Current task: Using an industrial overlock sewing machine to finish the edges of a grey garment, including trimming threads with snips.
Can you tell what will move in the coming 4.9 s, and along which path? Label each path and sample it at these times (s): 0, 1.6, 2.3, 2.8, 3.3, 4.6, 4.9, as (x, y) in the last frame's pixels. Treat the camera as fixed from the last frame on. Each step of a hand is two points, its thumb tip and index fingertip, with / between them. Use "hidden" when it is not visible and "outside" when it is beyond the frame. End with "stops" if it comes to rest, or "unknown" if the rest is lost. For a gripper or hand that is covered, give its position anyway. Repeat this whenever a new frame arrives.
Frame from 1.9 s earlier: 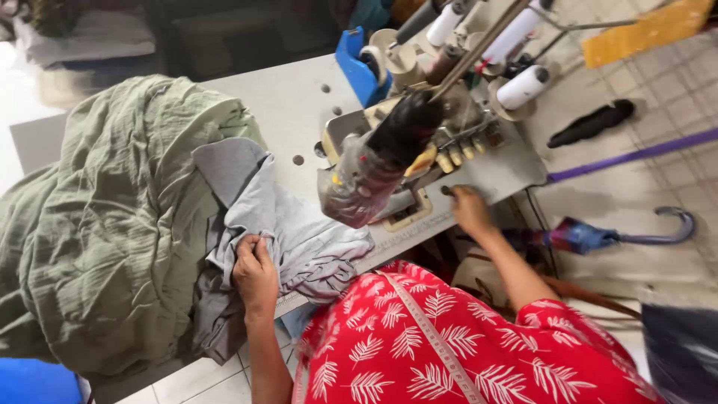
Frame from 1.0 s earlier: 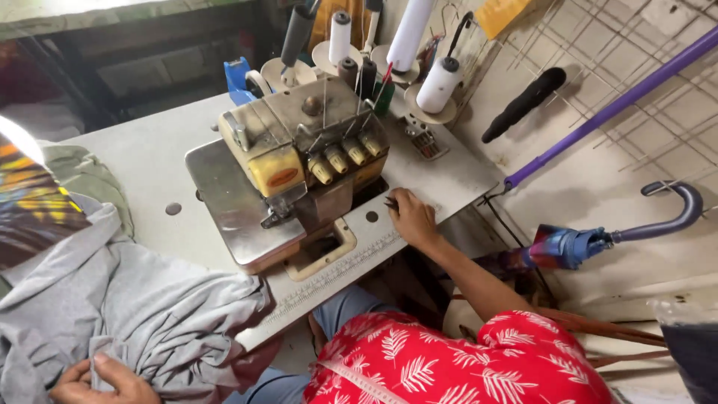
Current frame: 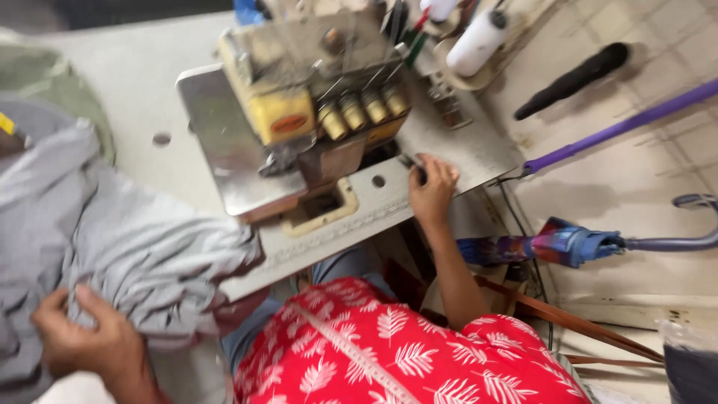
grey garment: (112, 247) (93, 279) (116, 279) (105, 304) (88, 239) (180, 231) (197, 213)
left hand: (76, 287)/(62, 293) (66, 308)/(60, 302) (287, 368)/(308, 368) unknown
right hand: (416, 167)/(417, 154) (428, 170)/(414, 167) (216, 291)/(196, 228) (220, 318)/(185, 319) (277, 231)/(279, 189) (328, 257)/(341, 248) (405, 180)/(407, 166)

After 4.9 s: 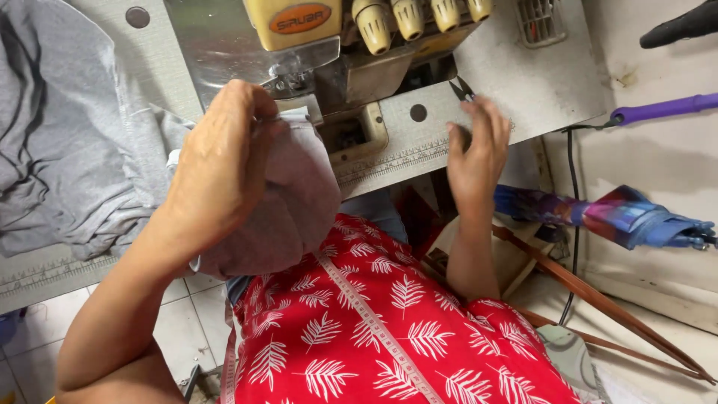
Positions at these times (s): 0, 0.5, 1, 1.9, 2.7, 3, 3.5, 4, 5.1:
grey garment: (157, 157) (122, 184) (129, 190) (150, 186) (150, 192) (152, 193) (153, 190) (110, 185) (80, 178)
purple thread snips: (466, 97) (434, 154) (333, 170) hidden hidden hidden (409, 132) (489, 114) (489, 114)
left hand: (267, 126)/(266, 116) (300, 150)/(298, 151) (314, 165)/(314, 165) (333, 168)/(333, 164) (333, 167)/(330, 160) (340, 173)/(335, 165) (319, 166)/(318, 159) (240, 120)/(243, 114) (248, 129)/(258, 123)
right hand: (451, 126)/(458, 108) (436, 142)/(434, 138) (330, 182)/(328, 174) (337, 179)/(338, 183) (339, 178)/(345, 184) (343, 179)/(348, 186) (409, 130)/(403, 137) (545, 120)/(556, 97) (530, 150)/(554, 140)

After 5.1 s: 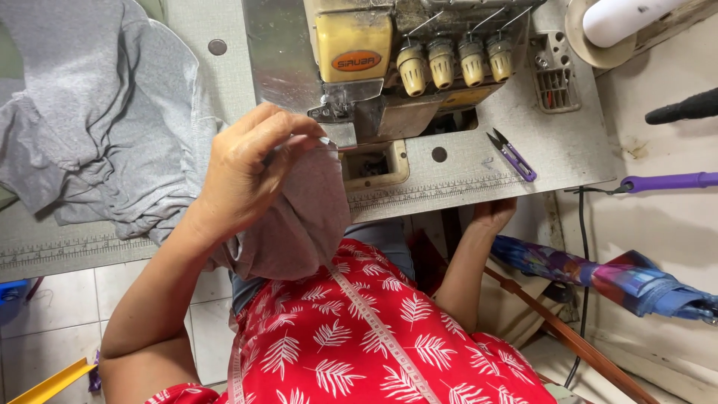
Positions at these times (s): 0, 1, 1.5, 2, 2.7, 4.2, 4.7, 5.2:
grey garment: (174, 151) (191, 168) (203, 171) (205, 171) (210, 173) (215, 169) (215, 167) (211, 164)
left hand: (306, 136)/(316, 131) (330, 125)/(312, 125) (349, 172)/(338, 132) (373, 169)/(347, 121) (374, 169)/(349, 120) (330, 134)/(329, 101) (326, 118)/(327, 88) (320, 104)/(320, 71)
right hand: (545, 201)/(568, 196) (333, 224)/(337, 218) (330, 238)/(336, 236) (344, 224)/(348, 219) (347, 221)/(347, 213) (345, 229)/(356, 226) (343, 230)/(347, 226) (342, 232)/(343, 220)

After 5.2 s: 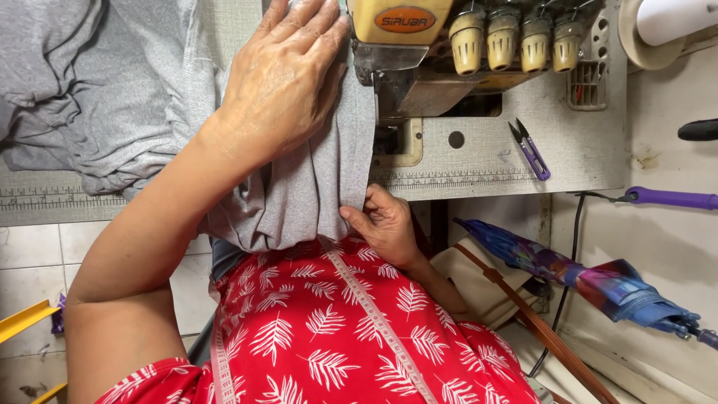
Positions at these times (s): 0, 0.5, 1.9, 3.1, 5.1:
grey garment: (202, 118) (203, 117) (224, 136) (172, 106) (222, 128)
left hand: (342, 63)/(347, 20) (333, 48)/(343, 2) unknown
right hand: (343, 211)/(346, 198) (349, 206)/(352, 198) (341, 177)/(345, 157) (539, 138)/(529, 137) (356, 187)/(365, 153)

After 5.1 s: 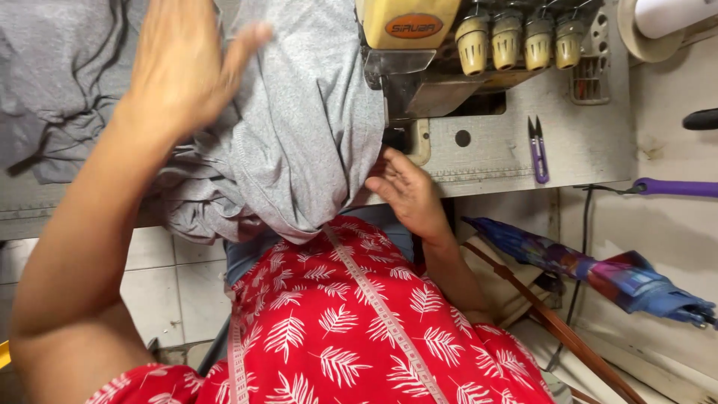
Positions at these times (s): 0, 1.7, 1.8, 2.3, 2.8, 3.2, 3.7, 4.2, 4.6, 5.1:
grey garment: (241, 129) (219, 139) (217, 141) (254, 123) (248, 111) (245, 106) (238, 110) (228, 107) (224, 105) (221, 109)
right hand: (372, 182)/(379, 149) (412, 210)/(409, 199) (402, 223)/(395, 205) (377, 173)/(384, 148) (369, 215)/(376, 197) (366, 213)/(378, 215) (363, 207)/(381, 215) (359, 210)/(376, 208) (361, 211)/(364, 201) (356, 208)/(361, 197)

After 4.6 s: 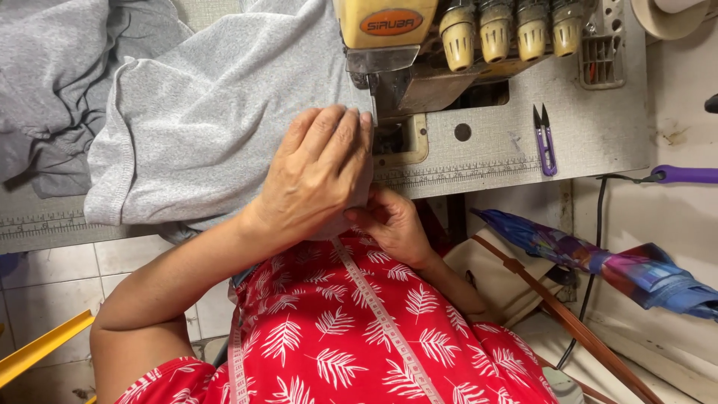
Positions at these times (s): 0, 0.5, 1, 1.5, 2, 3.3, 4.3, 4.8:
grey garment: (196, 118) (194, 122) (196, 118) (194, 121) (189, 119) (180, 139) (214, 133) (214, 132)
left hand: (360, 147)/(368, 117) (354, 150)/(366, 120) (352, 152)/(364, 119) (346, 145)/(358, 112) (346, 140)/(353, 105) outside (355, 151)/(370, 125) (366, 155)/(371, 123)
right hand: (350, 216)/(353, 206) (345, 214)/(349, 202) (345, 211)/(351, 200) (347, 197)/(358, 196) (358, 170)/(358, 166) (361, 234)/(358, 217) (346, 220)/(357, 211) (346, 217)/(356, 216)

